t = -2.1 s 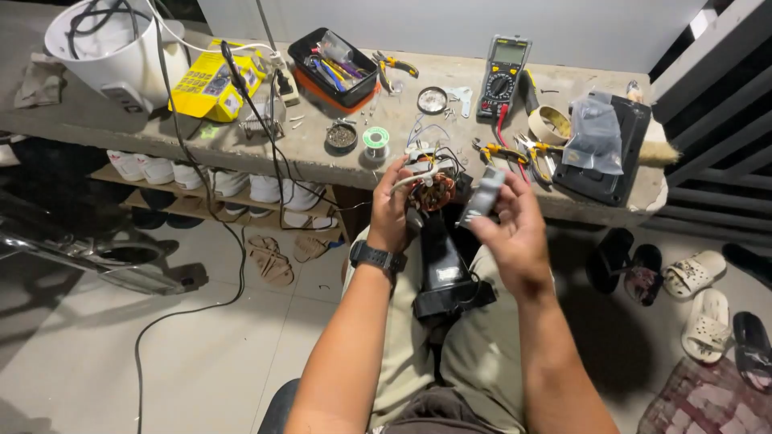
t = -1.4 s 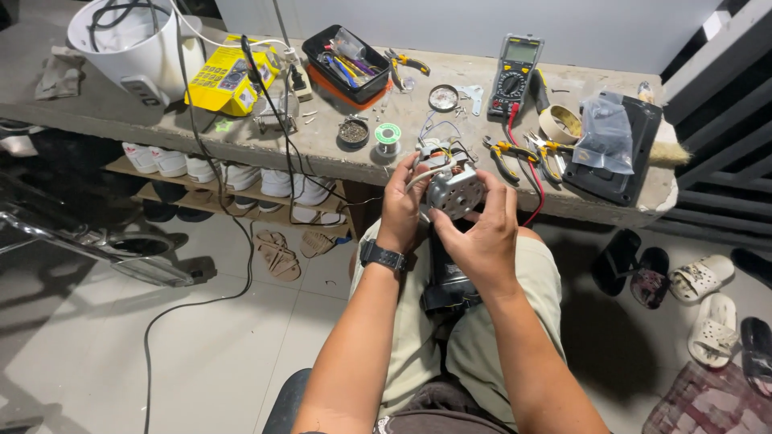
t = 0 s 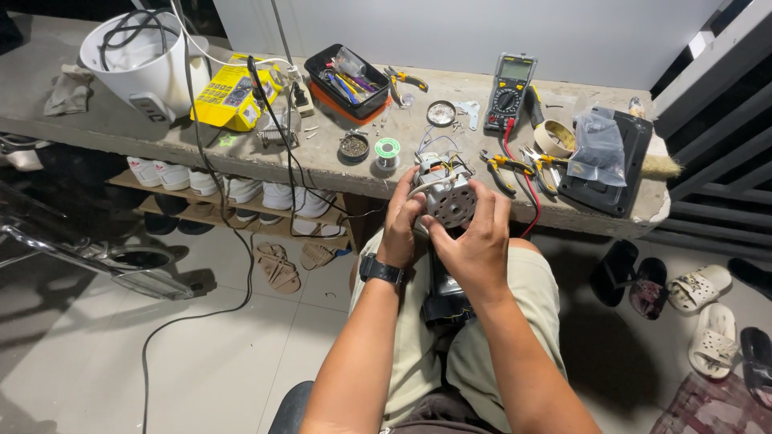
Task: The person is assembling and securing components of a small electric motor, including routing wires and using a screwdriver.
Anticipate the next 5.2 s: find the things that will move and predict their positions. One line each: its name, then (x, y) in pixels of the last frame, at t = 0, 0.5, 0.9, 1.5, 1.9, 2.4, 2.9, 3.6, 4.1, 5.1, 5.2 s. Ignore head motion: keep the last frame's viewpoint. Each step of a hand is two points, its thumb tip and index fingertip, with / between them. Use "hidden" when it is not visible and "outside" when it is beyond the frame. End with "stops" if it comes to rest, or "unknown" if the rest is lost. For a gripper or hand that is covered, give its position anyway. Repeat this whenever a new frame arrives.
electric fan motor with black stand: (437, 183) (438, 183) (440, 184) (439, 182) (440, 182) (440, 180) (441, 179) (443, 180) (445, 179) (453, 201) (452, 201)
perforated silver motor end cap: (452, 204) (453, 204) (452, 204) (451, 205) (453, 201) (453, 202) (448, 200) (449, 202) (451, 201) (454, 220) (453, 218)
left hand: (419, 199)/(420, 166) (427, 200)/(424, 167) (431, 196)/(428, 166) (432, 193)/(430, 166) (442, 188)/(433, 164) (439, 191)/(431, 164) (421, 186)/(433, 165) (425, 182)/(438, 166) (449, 206)/(433, 169) (460, 240)/(452, 177) (457, 240)/(451, 177)
right hand: (427, 220)/(472, 180) (430, 219)/(473, 178) (429, 218)/(474, 179) (430, 222)/(469, 178) (432, 219)/(472, 179) (432, 219)/(472, 175) (429, 218)/(472, 177) (430, 219)/(474, 179) (440, 218)/(480, 175) (464, 237)/(483, 182) (461, 236)/(478, 181)

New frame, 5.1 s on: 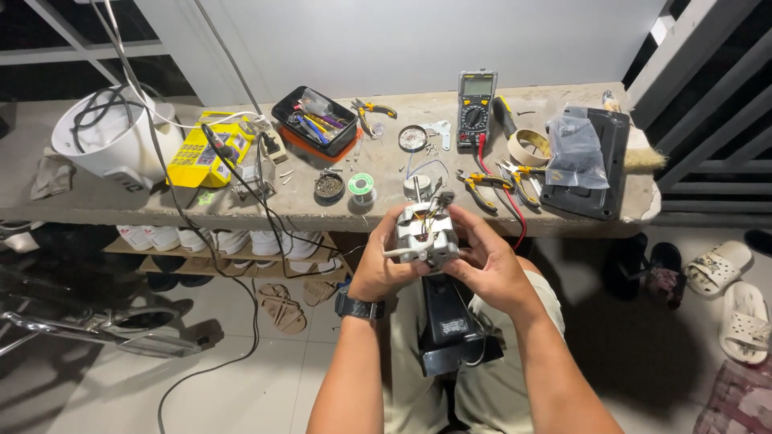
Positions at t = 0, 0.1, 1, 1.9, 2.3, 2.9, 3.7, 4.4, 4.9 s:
electric fan motor with black stand: (425, 231) (424, 231) (421, 254) (430, 258) (438, 254) (449, 230) (439, 245) (437, 232) (439, 232)
perforated silver motor end cap: (428, 251) (427, 249) (423, 275) (430, 282) (438, 279) (444, 251) (436, 268) (436, 254) (436, 252)
long yellow and black screwdriver: (504, 116) (504, 116) (504, 116) (504, 116) (504, 116) (504, 116) (504, 116) (505, 97) (528, 57)
left hand: (435, 271)/(421, 206) (433, 273)/(419, 206) (431, 301)/(416, 222) (431, 311)/(428, 227) (438, 308)/(438, 222) (433, 273)/(443, 191) (428, 292)/(423, 209) (436, 270)/(431, 202) (436, 271)/(432, 202)
right hand: (441, 266)/(453, 206) (438, 266)/(448, 206) (445, 299)/(445, 229) (421, 192)/(425, 196) (427, 186)/(432, 190) (468, 163)/(460, 167) (467, 181)/(473, 169) (499, 121)/(499, 121) (522, 67)/(533, 39)

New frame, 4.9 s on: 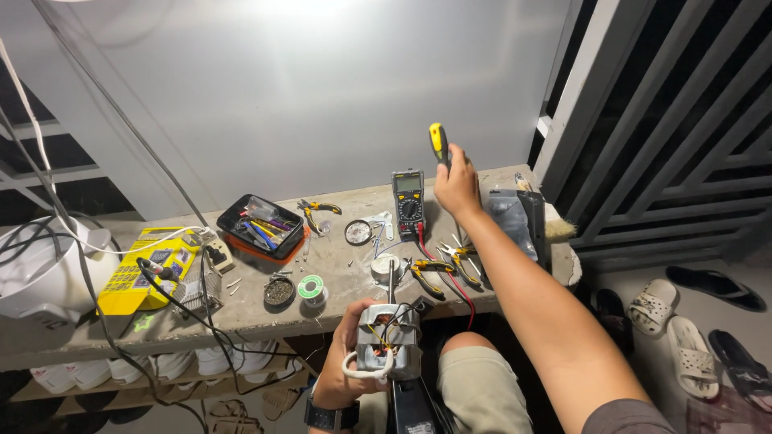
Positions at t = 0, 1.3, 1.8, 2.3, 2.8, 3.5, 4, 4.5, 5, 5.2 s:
electric fan motor with black stand: (388, 338) (384, 331) (385, 335) (405, 346) (405, 345) (388, 317) (390, 312) (385, 307) (381, 307) (379, 304)
perforated silver motor end cap: (388, 360) (389, 352) (391, 356) (409, 369) (409, 369) (397, 335) (400, 330) (389, 321) (383, 322) (380, 320)
long yellow and black screwdriver: (445, 163) (501, 376) (562, 326) (432, 264) (437, 248) (516, 324) (499, 341) (520, 353) (476, 379) (463, 385)
left hand: (390, 383)/(378, 306) (391, 374)/(367, 300) (397, 380)/(368, 304) (415, 393)/(387, 306) (414, 393)/(389, 309) (398, 353)/(368, 288) (399, 347)/(369, 287) (396, 331)/(360, 286) (394, 325)/(358, 286) (393, 325)/(359, 287)
right hand: (444, 166)/(448, 144) (494, 343)/(473, 340) (571, 294)/(533, 284) (415, 231)/(425, 257) (425, 212)/(424, 234) (530, 294)/(505, 298) (496, 317)/(480, 316) (516, 336)/(506, 322) (453, 364)/(455, 341) (443, 371)/(447, 348)

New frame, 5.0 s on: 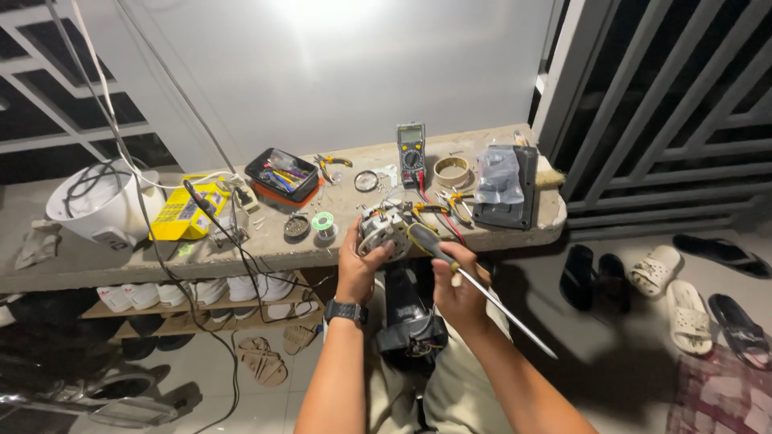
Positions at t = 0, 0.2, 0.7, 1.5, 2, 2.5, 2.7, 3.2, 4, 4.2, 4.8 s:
electric fan motor with black stand: (385, 229) (383, 227) (381, 227) (382, 245) (385, 256) (388, 261) (389, 261) (395, 261) (380, 255) stops
perforated silver motor end cap: (386, 242) (383, 240) (384, 240) (385, 261) (384, 271) (384, 276) (386, 276) (391, 276) (379, 271) (377, 267) (384, 265)
long yellow and black screwdriver: (452, 263) (442, 267) (450, 253) (453, 166) (450, 186) stops
left hand: (394, 242)/(366, 214) (394, 242)/(366, 214) (393, 245)/(365, 213) (381, 272)/(370, 221) (379, 287)/(374, 227) (378, 296)/(376, 231) (381, 296)/(379, 232) (387, 292)/(381, 228) (373, 284)/(369, 227) (365, 281)/(363, 224) (384, 278)/(364, 221)
right hand: (438, 262)/(442, 246) (430, 267)/(434, 251) (436, 251)/(434, 242) (443, 182)/(453, 171) (387, 207)/(379, 200) (385, 202)/(393, 209) (387, 202)/(389, 207) (391, 201)/(394, 207) (394, 285)/(408, 260) (389, 282)/(406, 261) (399, 274)/(413, 250)

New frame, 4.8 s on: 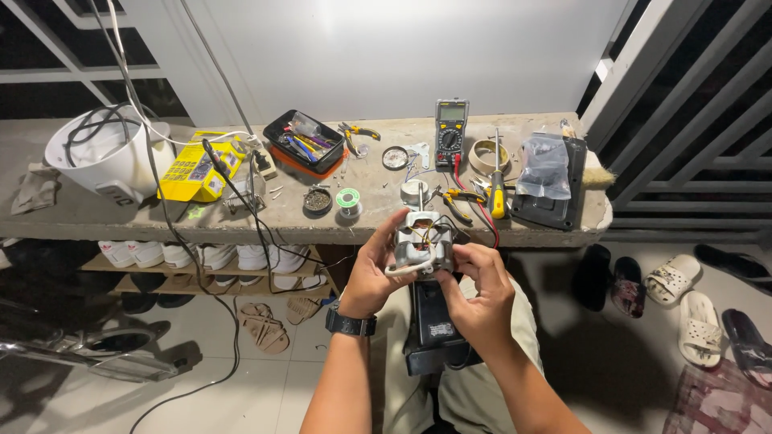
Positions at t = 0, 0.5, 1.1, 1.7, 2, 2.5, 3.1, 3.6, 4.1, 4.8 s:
electric fan motor with black stand: (422, 241) (423, 242) (420, 252) (415, 246) (411, 250) (400, 233) stops
perforated silver motor end cap: (423, 258) (423, 259) (417, 270) (416, 265) (412, 270) (402, 255) stops
small metal screws: hidden hidden hidden hidden hidden (321, 179) (370, 182) (432, 186) (388, 191) (374, 189)
left hand: (422, 273)/(404, 207) (424, 274)/(405, 210) (417, 287)/(408, 218) (418, 284)/(399, 208) (412, 280)/(400, 218) (385, 248)/(389, 204) (380, 247)/(384, 204) (397, 257)/(389, 203) (356, 202)/(369, 191) (371, 193)/(376, 190)
right hand: (439, 270)/(458, 246) (433, 272)/(457, 220) (427, 289)/(433, 221) (428, 280)/(427, 217) (441, 208)/(427, 191) (328, 177)/(327, 182) (331, 166)/(327, 182) (449, 198)/(433, 185) (408, 182)/(393, 182) (375, 174)/(387, 188)

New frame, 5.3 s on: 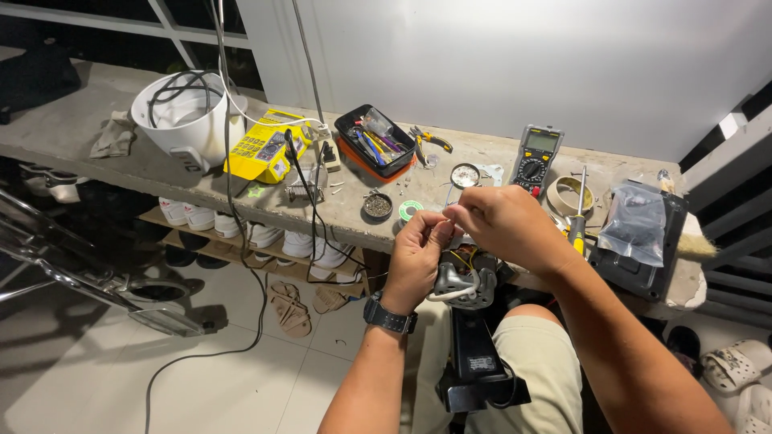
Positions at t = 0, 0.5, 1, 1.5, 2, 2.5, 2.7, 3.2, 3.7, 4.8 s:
electric fan motor with black stand: (467, 276) (467, 276) (467, 276) (467, 276) (467, 276) (464, 265) (463, 256) (456, 250) (457, 249) (451, 247)
perforated silver motor end cap: (466, 292) (466, 292) (466, 292) (466, 292) (466, 292) (461, 282) (462, 275) (456, 267) (457, 266) (448, 266)
small metal screws: (449, 217) (450, 217) (451, 216) (452, 216) (477, 217) (454, 252) (451, 261) (462, 255) (459, 256) (455, 252)
left hand: (448, 220)/(452, 221) (446, 219)/(455, 221) (445, 217)/(455, 218) (447, 218)/(457, 220) (431, 221)/(445, 226) (438, 240)/(450, 242) (437, 240)/(448, 240) (431, 235)/(442, 234) (432, 233)/(443, 232) (438, 238)/(439, 225)
right hand: (454, 210)/(465, 218) (459, 208)/(462, 212) (461, 214)/(459, 214) (461, 208)/(464, 213) (487, 214)/(484, 202) (477, 264)/(457, 263) (465, 266)/(457, 265) (469, 261)/(466, 259) (465, 263)/(461, 257) (457, 257)/(456, 253)

